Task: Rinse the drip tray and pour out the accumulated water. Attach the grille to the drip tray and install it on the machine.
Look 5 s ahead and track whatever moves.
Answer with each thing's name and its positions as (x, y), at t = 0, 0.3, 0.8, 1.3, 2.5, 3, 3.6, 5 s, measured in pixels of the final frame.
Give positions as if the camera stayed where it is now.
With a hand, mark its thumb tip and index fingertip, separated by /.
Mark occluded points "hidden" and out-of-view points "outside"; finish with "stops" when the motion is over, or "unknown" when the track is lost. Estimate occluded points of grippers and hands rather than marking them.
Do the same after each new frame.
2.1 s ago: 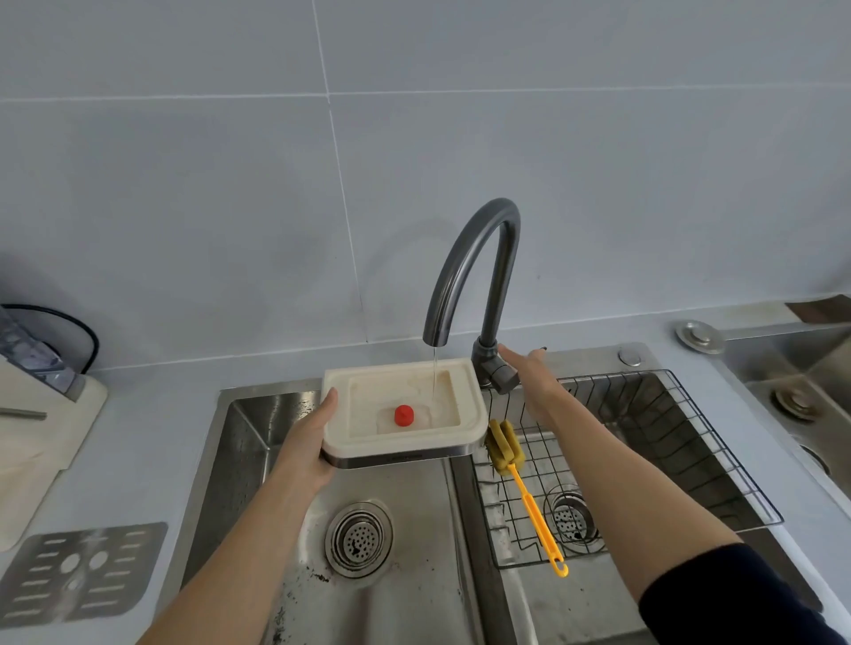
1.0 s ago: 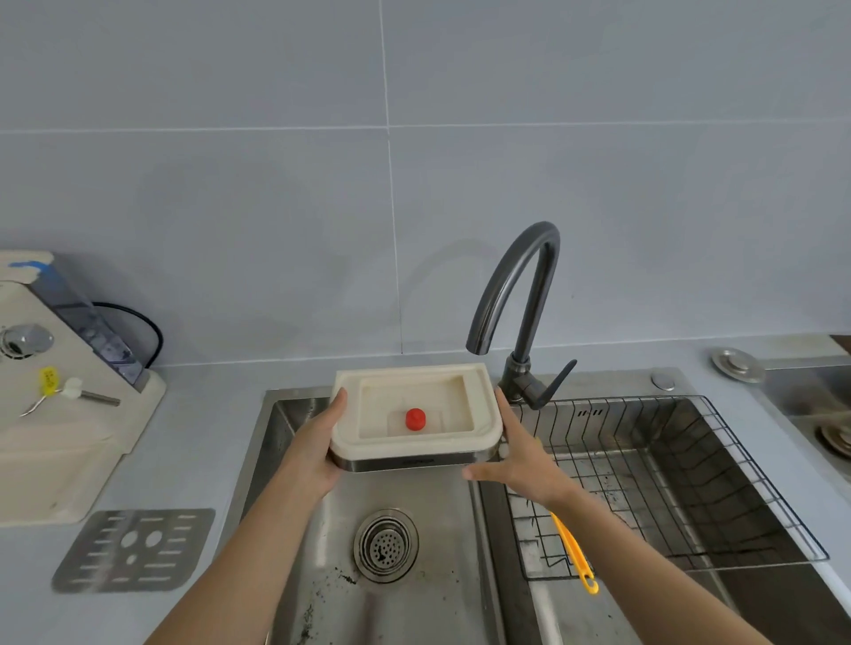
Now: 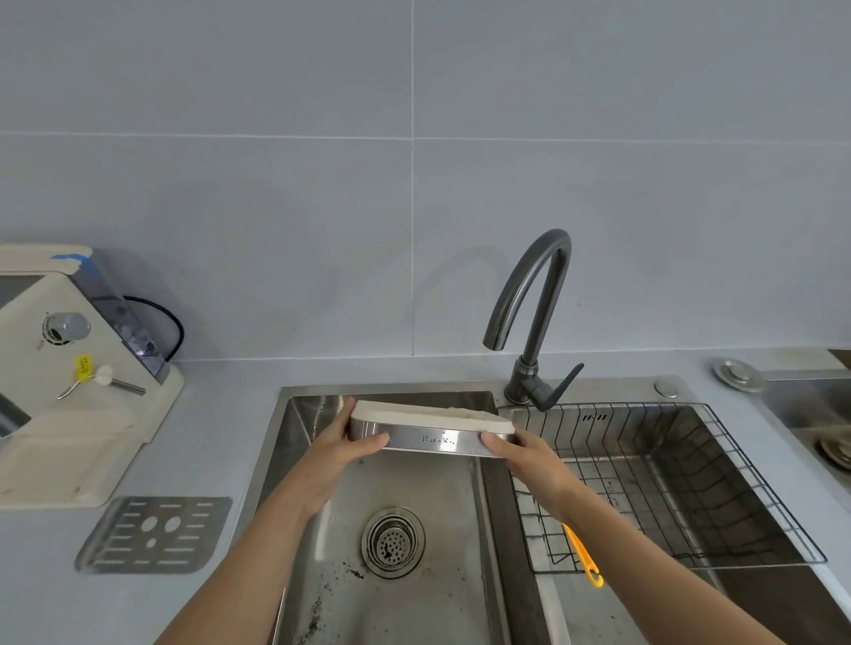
cream drip tray with red float: (431, 428) (428, 427) (423, 459) (411, 422) (410, 434) (419, 461) (392, 429) outside
left hand: (392, 448)/(388, 398) (382, 414)/(384, 406) (380, 408)/(354, 438) (357, 368)/(357, 422) (361, 384)/(337, 420) (370, 411)/(349, 445) (332, 411)/(333, 429) outside/(9, 641)
right hand: (475, 436)/(475, 440) (475, 429)/(477, 453) (471, 424)/(476, 461) (479, 378)/(475, 411) (471, 394)/(484, 430) (473, 412)/(487, 445) (451, 392)/(459, 418) outside/(171, 605)

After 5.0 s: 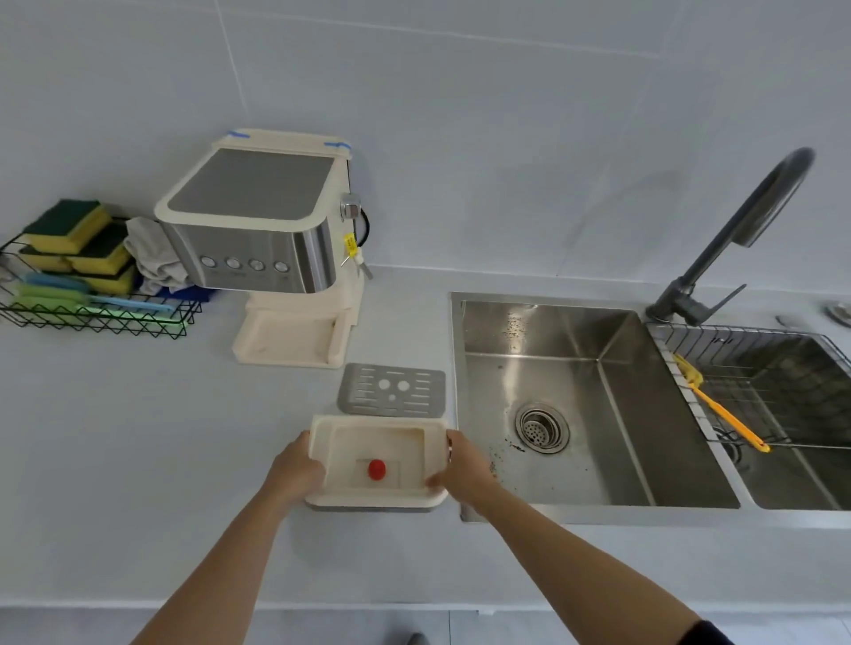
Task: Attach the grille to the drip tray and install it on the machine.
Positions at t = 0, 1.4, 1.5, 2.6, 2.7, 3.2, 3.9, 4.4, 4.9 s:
slotted metal grille: (392, 391) (392, 391) (392, 391) (385, 417) (382, 430) (380, 458) stops
left hand: (314, 473)/(319, 451) (351, 380)/(346, 376) (351, 380)/(349, 377) (336, 409)/(326, 405) (332, 428)/(322, 422) (326, 449)/(320, 454) (324, 443)/(318, 451) (350, 490)/(329, 435) (349, 511)/(322, 419)
right hand: (426, 482)/(440, 436) (415, 389)/(438, 386) (414, 389)/(434, 386) (431, 417)/(447, 411) (429, 430)/(448, 425) (419, 464)/(446, 443) (418, 465)/(446, 440) (404, 480)/(429, 419) (414, 511)/(426, 426)

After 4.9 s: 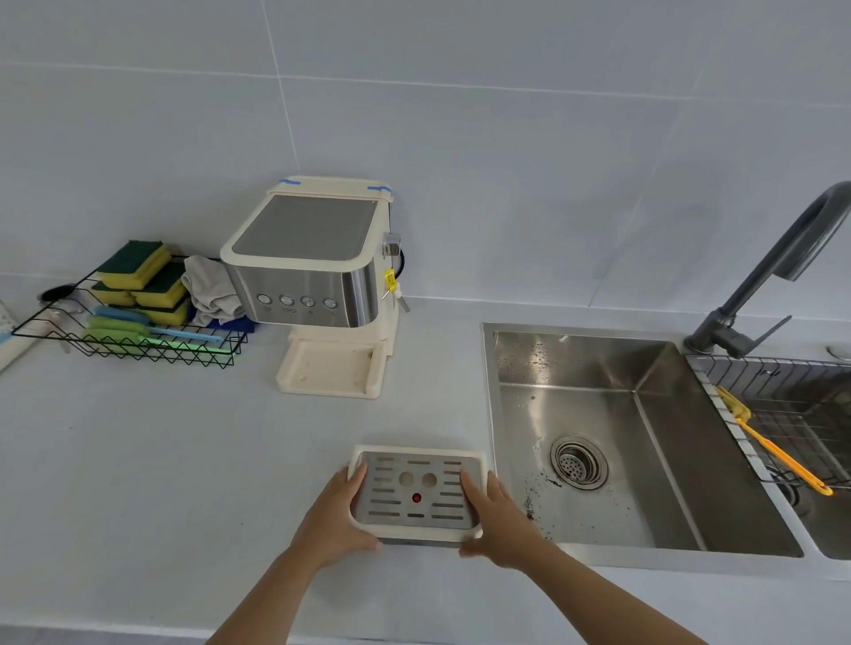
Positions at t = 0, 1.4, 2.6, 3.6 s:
cream drip tray with red float: (418, 496) (314, 389) (330, 381) (327, 371)
slotted metal grille: (418, 489) (311, 382) (330, 373) (327, 363)
left hand: (389, 544)/(362, 449) (280, 419)/(269, 355) (299, 399)/(288, 347) (287, 386)/(270, 347)
right hand: (454, 546)/(464, 459) (343, 425)/(360, 357) (358, 408)/(370, 358) (353, 389)/(377, 349)

